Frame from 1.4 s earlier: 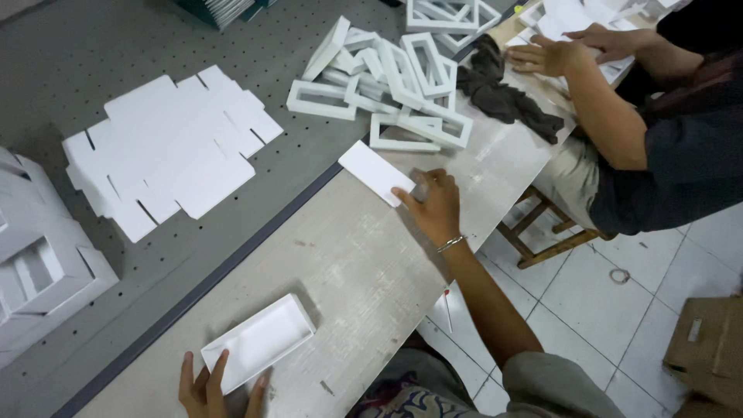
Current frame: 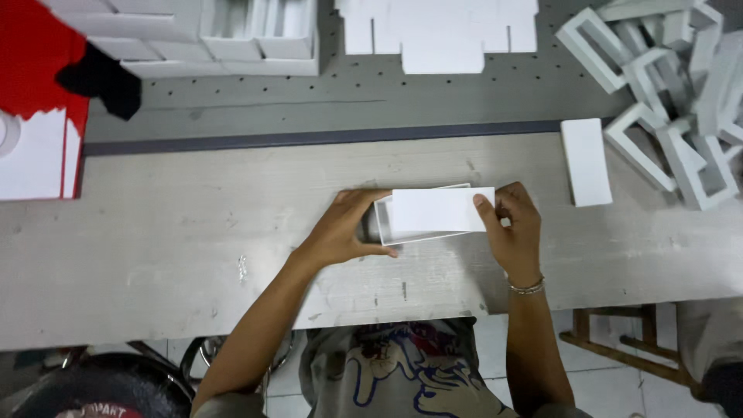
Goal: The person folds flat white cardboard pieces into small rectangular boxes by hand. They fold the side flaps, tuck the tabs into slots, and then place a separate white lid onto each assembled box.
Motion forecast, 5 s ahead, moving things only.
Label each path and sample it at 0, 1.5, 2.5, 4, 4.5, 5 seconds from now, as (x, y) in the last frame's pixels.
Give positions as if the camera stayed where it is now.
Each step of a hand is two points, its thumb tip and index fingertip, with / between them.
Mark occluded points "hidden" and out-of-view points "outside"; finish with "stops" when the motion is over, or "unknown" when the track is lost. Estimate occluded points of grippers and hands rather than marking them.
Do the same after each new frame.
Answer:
folded white cardboard box: (420, 217) (417, 208) (414, 210) (393, 202) (387, 202) (386, 204)
white rectangular liner card: (442, 209) (423, 207) (416, 212) (392, 205) (386, 205) (385, 206)
white rectangular foam frame: (697, 165) (697, 165) (697, 165) (697, 165) (685, 177) (572, 170)
left hand: (389, 260)/(392, 192) (426, 274)/(436, 225) (395, 249)/(401, 189) (369, 222)/(369, 176) (364, 223)/(364, 180) (358, 223)/(366, 180)
right hand: (478, 194)/(497, 224) (465, 209)/(469, 182) (451, 214)/(458, 189) (642, 174)/(697, 152) (673, 204)/(687, 195) (596, 212)/(596, 191)

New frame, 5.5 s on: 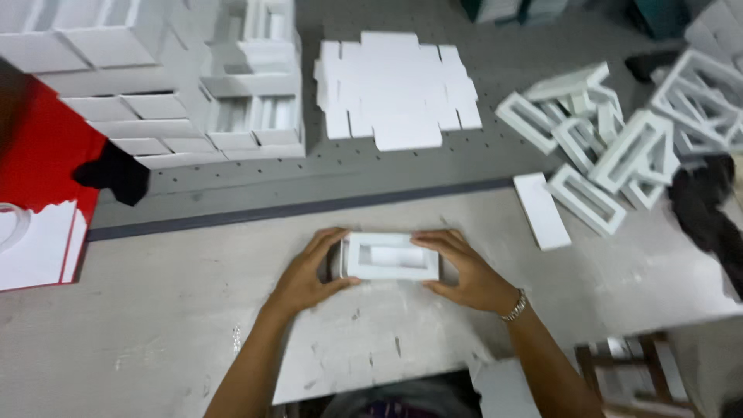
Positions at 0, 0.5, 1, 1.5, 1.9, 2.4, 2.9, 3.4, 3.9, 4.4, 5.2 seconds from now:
folded white cardboard box: (388, 260) (379, 252) (381, 249) (374, 251) (379, 248) (392, 234) (390, 231) (393, 195) (252, 111) stops
white rectangular foam frame: (392, 257) (379, 247) (384, 245) (376, 246) (381, 245) (392, 230) (389, 229) (393, 197) (254, 112) (246, 103) (246, 103)
left hand: (356, 283)/(349, 232) (353, 278)/(348, 231) (350, 263)/(352, 232) (351, 261)/(353, 241) (354, 262)/(353, 240) (367, 260)/(359, 211) (363, 257)/(364, 232) (338, 227)/(306, 192) (307, 214)/(312, 226) stops
right hand: (424, 284)/(411, 243) (410, 275)/(394, 228) (412, 250)/(396, 229) (402, 256)/(391, 243) (397, 245)/(392, 234) (402, 253)/(408, 203) (399, 254)/(394, 227) (417, 209)/(419, 201) (267, 125)/(282, 114) (302, 148)/(315, 108) (397, 143)/(383, 124)

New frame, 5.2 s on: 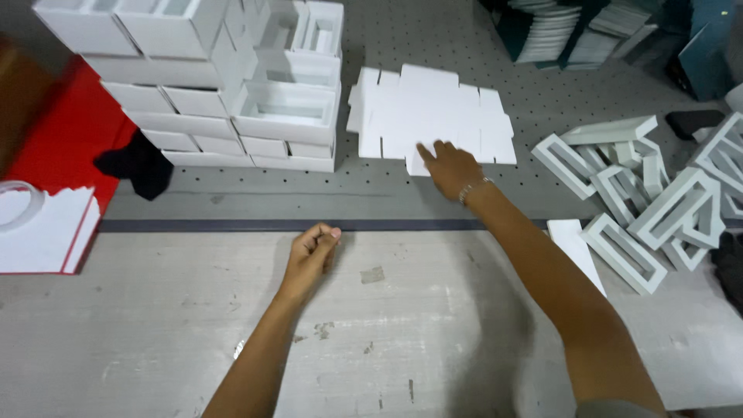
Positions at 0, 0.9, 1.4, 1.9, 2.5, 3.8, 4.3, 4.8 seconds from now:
flat white die-cut box blank: (431, 118) (423, 231) (394, 254) (399, 265) (397, 273) (403, 276) (401, 268) (400, 268)
left hand: (336, 231)/(339, 241) (398, 289)/(402, 259) (374, 313)/(385, 298) (357, 305)/(377, 299) (386, 314)/(404, 284) (365, 335)/(375, 330) (373, 322)/(392, 308) (409, 401)/(396, 310)
right hand: (430, 169)/(418, 147) (431, 293)/(429, 288) (437, 302)/(429, 268) (439, 300)/(438, 293) (422, 287)/(408, 265) (444, 337)/(428, 326) (427, 316)/(422, 299) (395, 379)/(394, 310)

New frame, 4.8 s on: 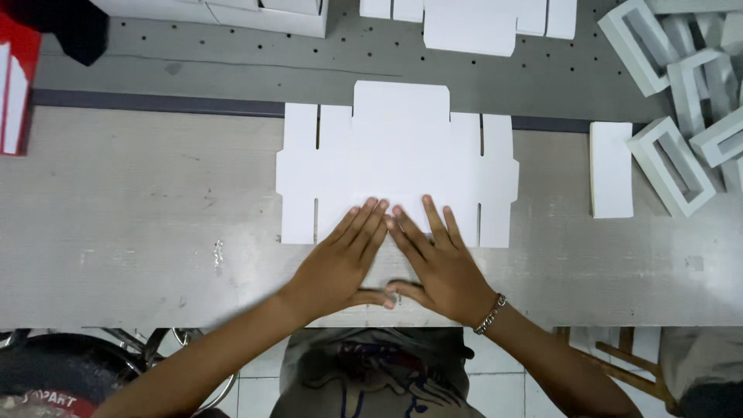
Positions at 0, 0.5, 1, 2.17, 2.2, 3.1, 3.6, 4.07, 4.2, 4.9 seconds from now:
flat white die-cut box blank: (398, 174) (398, 180) (397, 180) (395, 196) (394, 209) (418, 196) (399, 209) (399, 199) stops
left hand: (394, 311)/(390, 220) (381, 263)/(378, 224) (380, 232)/(379, 211) (403, 246)/(406, 188) (399, 244)/(405, 199) (410, 349)/(426, 237) (359, 254)/(384, 245) (344, 236)/(358, 227) (353, 223)/(358, 217) (399, 276)/(393, 195)
right hand: (383, 288)/(388, 220) (437, 259)/(424, 219) (419, 220)/(418, 209) (404, 242)/(405, 161) (407, 248)/(405, 167) (463, 235)/(471, 208) (465, 290)/(456, 249) (466, 242)/(437, 227) (446, 227)/(438, 215) (405, 260)/(417, 197)

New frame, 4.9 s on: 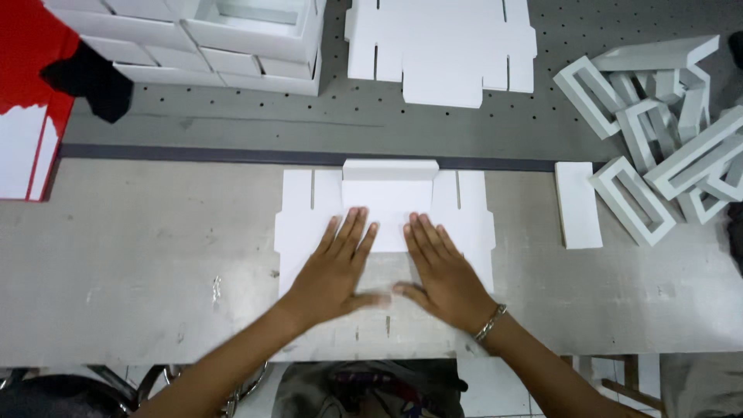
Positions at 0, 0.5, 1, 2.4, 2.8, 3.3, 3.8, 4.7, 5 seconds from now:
flat white die-cut box blank: (385, 228) (389, 223) (391, 227) (389, 236) (388, 234) (393, 236) (384, 257) (371, 253) (377, 252)
left hand: (387, 303)/(379, 228) (396, 336)/(391, 221) (374, 249)/(382, 202) (370, 251)/(376, 209) (378, 250)/(383, 238) (367, 272)/(377, 264) (366, 333)/(376, 286) (362, 318)/(355, 314) (359, 298)/(355, 270)
right hand: (392, 288)/(401, 230) (377, 311)/(389, 222) (414, 229)/(411, 203) (452, 219)/(417, 213) (412, 252)/(410, 245) (418, 259)/(411, 251) (408, 340)/(412, 295) (395, 320)/(409, 307) (398, 296)/(404, 277)

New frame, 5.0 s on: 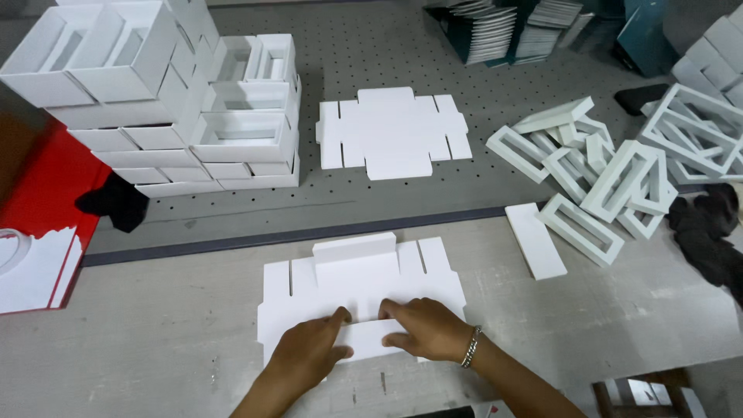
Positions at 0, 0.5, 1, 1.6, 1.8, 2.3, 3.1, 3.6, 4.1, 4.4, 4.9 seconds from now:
flat white die-cut box blank: (361, 304) (355, 307) (355, 303) (357, 302) (365, 302) (362, 298) (361, 297) (389, 289) (386, 297) (381, 287) (381, 282)
left hand: (350, 352)/(344, 326) (385, 405)/(363, 338) outside/(363, 331) (358, 355)/(362, 329) (362, 350)/(365, 323) (346, 312)/(357, 278) (374, 350)/(372, 287) (340, 350)/(363, 346) outside/(381, 357) (356, 370)/(365, 348) (358, 314)/(359, 286)
right hand: (386, 344)/(389, 325) (380, 385)/(378, 328) outside/(366, 332) (378, 361)/(377, 323) (397, 341)/(379, 316) (388, 308)/(374, 273) (378, 325)/(372, 270) (439, 278)/(463, 247) (416, 415)/(397, 372) (413, 345)/(400, 324) (402, 325)/(405, 284)

